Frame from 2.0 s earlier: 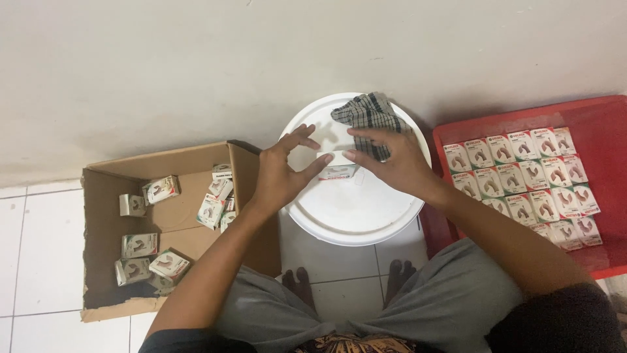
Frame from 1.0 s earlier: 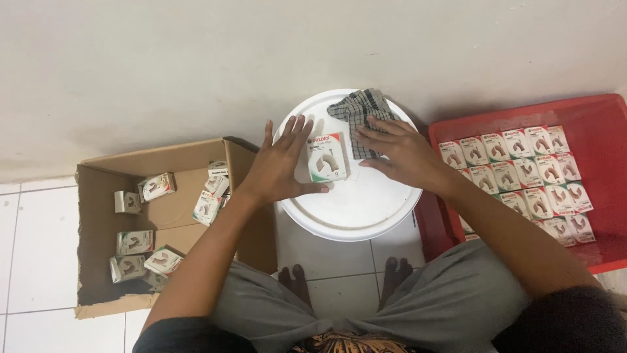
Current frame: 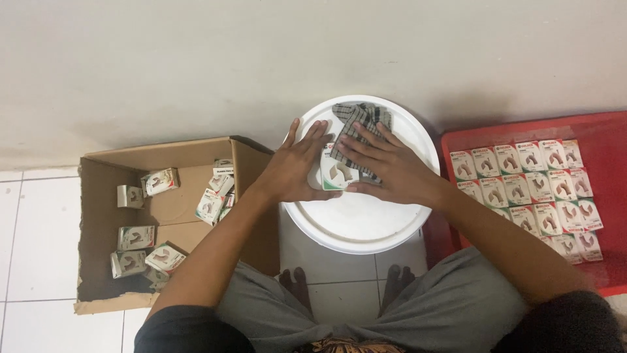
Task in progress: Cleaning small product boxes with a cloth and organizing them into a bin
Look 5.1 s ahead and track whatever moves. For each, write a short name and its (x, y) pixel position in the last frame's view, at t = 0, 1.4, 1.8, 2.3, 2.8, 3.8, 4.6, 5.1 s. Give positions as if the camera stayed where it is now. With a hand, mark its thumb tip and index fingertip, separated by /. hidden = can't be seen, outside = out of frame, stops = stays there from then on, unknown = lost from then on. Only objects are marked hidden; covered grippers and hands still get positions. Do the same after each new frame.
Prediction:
gray checkered cloth: (361, 135) (360, 139) (357, 141) (356, 139) (356, 138) (352, 142) (355, 140) (352, 145)
right hand: (350, 192)/(338, 152) (346, 199)/(334, 157) (345, 202)/(332, 159) (342, 197)/(331, 151) (339, 199)/(328, 152) (337, 208)/(323, 171) (338, 199)/(325, 160) (341, 214)/(325, 180)

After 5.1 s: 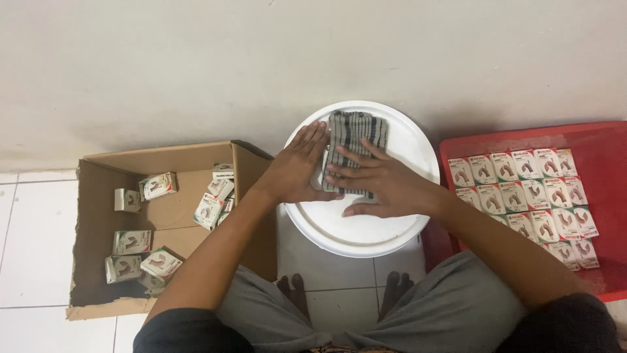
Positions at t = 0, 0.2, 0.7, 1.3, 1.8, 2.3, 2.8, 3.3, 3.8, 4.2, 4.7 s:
gray checkered cloth: (356, 147) (357, 144) (365, 143) (370, 144) (368, 146) (368, 151) (364, 152) (361, 150) (365, 145) (361, 151) (359, 144)
right hand: (344, 216)/(327, 183) (348, 202)/(334, 165) (354, 200)/(341, 159) (357, 211)/(340, 170) (355, 217)/(337, 176) (359, 225)/(338, 187) (358, 226)/(338, 189) (359, 224)/(337, 184) (361, 215)/(340, 174) (355, 221)/(337, 184) (347, 205)/(334, 168)

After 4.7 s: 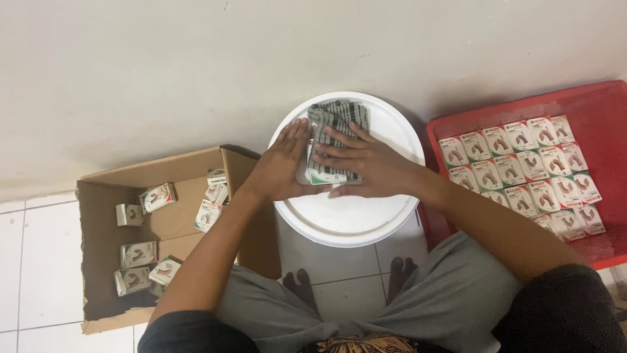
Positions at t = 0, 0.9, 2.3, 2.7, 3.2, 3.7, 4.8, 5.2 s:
small white product box: (325, 170) (326, 161) (323, 160) (324, 162) (317, 164) (311, 168) (320, 168) (322, 167)
gray checkered cloth: (338, 135) (364, 128) (365, 121) (363, 125) (348, 138) (337, 140) (335, 131) (335, 130)
left hand: (329, 193)/(314, 130) (327, 198)/(314, 128) (324, 171)/(305, 157) (322, 191)/(302, 153) (329, 194)/(315, 137) (328, 194)/(313, 138) stops
right hand: (332, 198)/(316, 163) (350, 183)/(334, 142) (342, 168)/(339, 158) (355, 184)/(343, 154) (339, 185)/(326, 174) (332, 199)/(313, 175) (325, 178)/(309, 153) (326, 178)/(313, 146)

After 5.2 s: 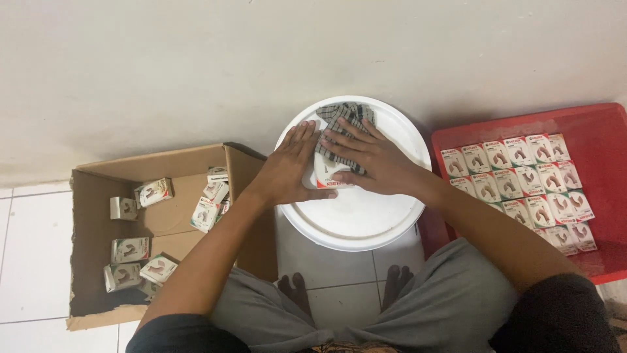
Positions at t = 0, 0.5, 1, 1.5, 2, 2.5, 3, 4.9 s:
small white product box: (331, 169) (332, 168) (333, 164) (325, 166) (323, 161) (460, 135) (572, 165) (553, 158)
gray checkered cloth: (346, 132) (346, 132) (360, 132) (373, 129) stops
left hand: (334, 199)/(321, 136) (336, 198)/(321, 136) (336, 197)/(321, 139) (329, 203)/(304, 139) (333, 195)/(307, 146) (479, 177)/(469, 105) (586, 192)/(581, 135) (561, 172)/(562, 141)
right hand: (335, 180)/(323, 147) (339, 168)/(323, 149) (362, 173)/(343, 161) (345, 199)/(339, 148) (341, 193)/(344, 141) (503, 178)/(532, 109) (601, 194)/outside unknown

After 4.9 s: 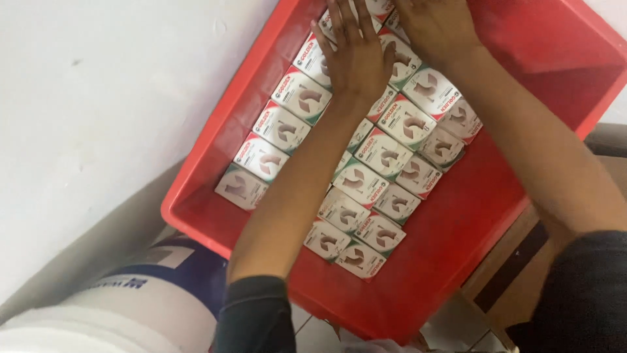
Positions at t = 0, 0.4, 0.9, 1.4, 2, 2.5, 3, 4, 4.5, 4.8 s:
small white product box: (380, 8) outside stops
left hand: (394, 43)/outside (337, 153)/(293, 70) outside outside outside outside outside outside outside outside

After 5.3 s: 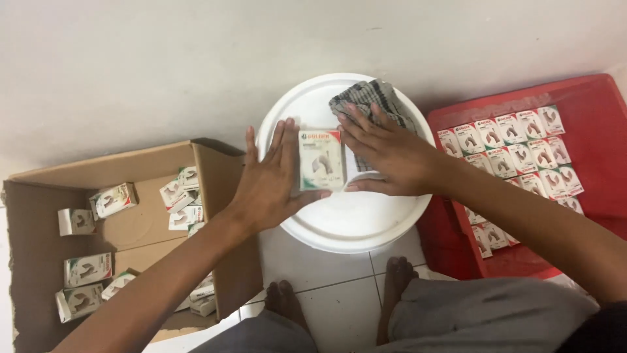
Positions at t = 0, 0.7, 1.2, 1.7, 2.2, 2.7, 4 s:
gray checkered cloth: (373, 118) (356, 132) (351, 118) (346, 119) (346, 121) (339, 135) (341, 124)
left hand: (329, 196)/(292, 123) (343, 192)/(322, 121) (343, 195)/(317, 122) (339, 196)/(313, 122) stops
right hand: (349, 189)/(338, 131) (349, 199)/(327, 164) (346, 183)/(325, 144) (339, 180)/(320, 147) (338, 188)/(316, 153) (340, 199)/(313, 172) (340, 183)/(313, 158)

